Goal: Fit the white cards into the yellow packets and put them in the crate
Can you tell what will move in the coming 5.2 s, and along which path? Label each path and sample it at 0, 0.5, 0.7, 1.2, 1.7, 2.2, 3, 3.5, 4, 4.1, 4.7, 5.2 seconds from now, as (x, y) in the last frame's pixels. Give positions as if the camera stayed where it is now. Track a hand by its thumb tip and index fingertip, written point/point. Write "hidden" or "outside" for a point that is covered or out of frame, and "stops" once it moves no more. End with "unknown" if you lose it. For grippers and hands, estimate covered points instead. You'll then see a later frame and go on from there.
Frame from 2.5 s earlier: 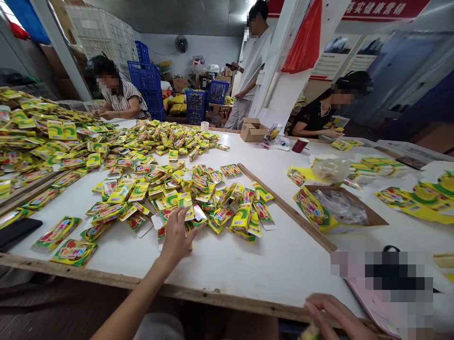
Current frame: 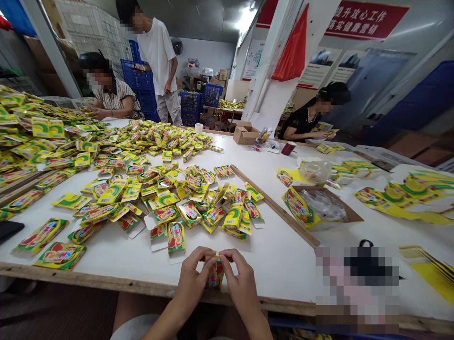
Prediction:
yellow packet: (216, 271) (229, 278) hidden hidden hidden hidden hidden hidden hidden hidden hidden hidden
yellow packet: (176, 237) (176, 237) (177, 231) (199, 252) (206, 272) (206, 276) (205, 277) (223, 286) hidden hidden hidden hidden
yellow packet: (189, 212) (189, 212) (189, 212) (189, 212) (189, 212) (189, 212) (189, 212) (189, 212) (193, 217) (205, 242) (209, 270) (211, 273)
left hand: (214, 257)/(218, 256) (207, 267)/(216, 254) (174, 250)/(196, 242) (196, 257)/(197, 244) (203, 258)/(206, 254) (205, 259)/(208, 257) (202, 262)/(209, 259) (200, 244)/(200, 230) (186, 231)/(197, 220) (189, 248)/(203, 239) (205, 257)/(209, 257) (211, 255)/(214, 251)
right hand: (222, 255)/(219, 258) (251, 280)/(244, 276) unknown

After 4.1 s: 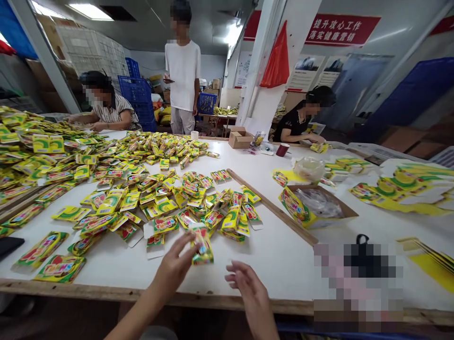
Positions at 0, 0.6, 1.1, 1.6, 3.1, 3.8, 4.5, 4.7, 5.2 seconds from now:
yellow packet: (202, 246) (207, 273) (209, 275) (209, 273) hidden hidden hidden hidden hidden
yellow packet: (187, 219) (187, 219) (187, 219) (187, 219) (189, 225) (204, 270) stops
left hand: (187, 253)/(201, 243) (203, 261)/(208, 261) (209, 259)/(212, 254) (210, 253)/(211, 252) (194, 235)/(189, 215) (202, 260)/(202, 252) (204, 254)/(209, 254) (204, 255)/(207, 254) (205, 258)/(207, 256)
right hand: (237, 272)/(233, 266) (214, 263)/(211, 252) (217, 260)/(212, 255) (217, 250)/(214, 253) (253, 290)/(251, 294) (213, 263)/(213, 251) (213, 258)/(209, 256) stops

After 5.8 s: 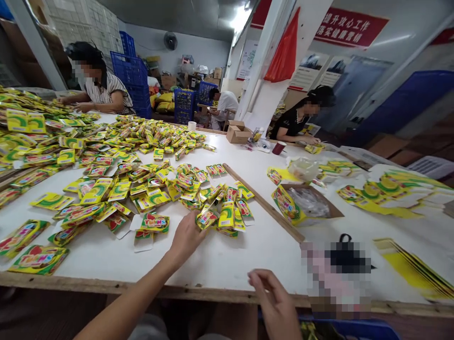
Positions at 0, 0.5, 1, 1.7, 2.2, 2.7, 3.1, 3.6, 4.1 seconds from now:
yellow packet: (206, 219) (197, 259) (189, 266) (188, 265) (192, 270) hidden hidden hidden hidden
yellow packet: (155, 223) (155, 223) (155, 223) (155, 223) (155, 223) (160, 227) (187, 257) (184, 264) (182, 266)
left hand: (205, 229)/(203, 212) (195, 259)/(192, 238) (188, 248)/(190, 236) (192, 248)/(193, 248) (195, 265)/(196, 251) (155, 235)/(157, 220) (181, 252)/(180, 232) (183, 258)/(186, 248) (184, 251)/(186, 249)
right hand: (252, 276)/(251, 276) (207, 253)/(211, 243) (198, 249)/(197, 243) (198, 248)/(194, 248) (204, 262)/(198, 260) unknown

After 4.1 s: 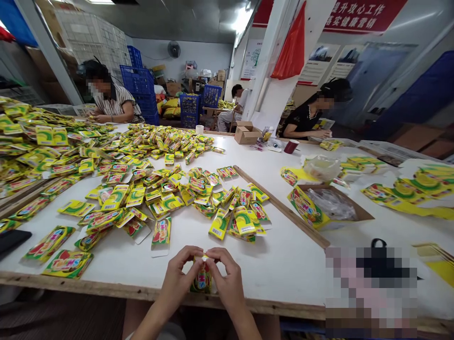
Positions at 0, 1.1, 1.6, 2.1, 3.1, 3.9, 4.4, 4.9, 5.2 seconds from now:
yellow packet: hidden hidden hidden (132, 214) (203, 267) (206, 275) (207, 277) hidden hidden
yellow packet: (220, 224) (220, 224) (220, 224) (220, 224) (220, 224) (220, 224) (220, 224) (225, 223) (216, 262)
left hand: (201, 258)/(204, 256) (170, 239)/(164, 224) (158, 238)/(156, 218) (135, 211)/(134, 206) (200, 246)/(198, 238) (206, 255)/(208, 253) (206, 260)/(209, 258) (230, 233)/(225, 220) (206, 249)/(206, 244)

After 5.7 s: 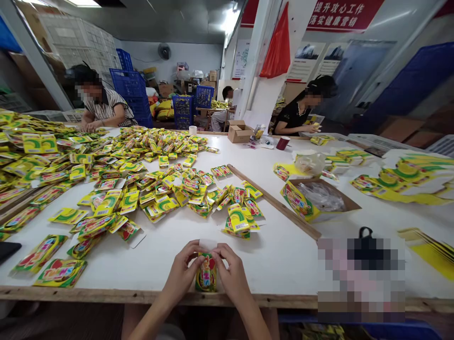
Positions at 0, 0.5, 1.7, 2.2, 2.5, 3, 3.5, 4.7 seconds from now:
bunch of yellow packets: (111, 213) (111, 213) hidden (167, 214) (171, 216) stops
yellow packet: hidden hidden hidden (187, 247) (198, 248) (210, 270) (202, 275) (203, 274)
yellow packet: hidden hidden hidden (169, 244) (174, 256) stops

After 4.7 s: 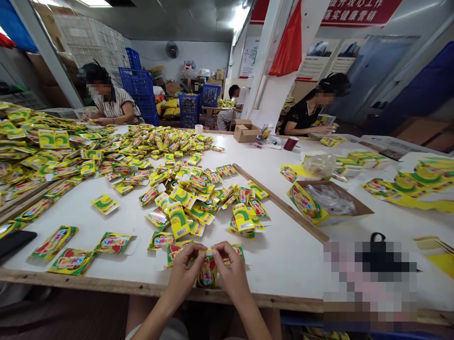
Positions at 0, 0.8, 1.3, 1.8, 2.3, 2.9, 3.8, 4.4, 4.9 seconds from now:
yellow packet: (236, 253) (236, 258) (220, 270) (215, 272) (214, 271) hidden hidden hidden hidden
yellow packet: (178, 252) (178, 252) (178, 252) (178, 252) (178, 252) (182, 253) (221, 272) stops
left hand: (205, 254)/(207, 250) (232, 269)/(234, 242) (214, 261)/(215, 248) (212, 254)/(214, 252) (213, 250)/(215, 250) (170, 264)/(167, 261) (214, 255)/(217, 254) (219, 253)/(221, 251) (219, 259)/(222, 256)
right hand: (214, 250)/(212, 254) (280, 290)/(279, 285) (229, 258)/(225, 253) (221, 254)/(216, 253) (220, 249)/(218, 251) (296, 291)/(296, 292) (230, 258)/(225, 257) (226, 253)/(224, 253) (224, 257)/(220, 256)

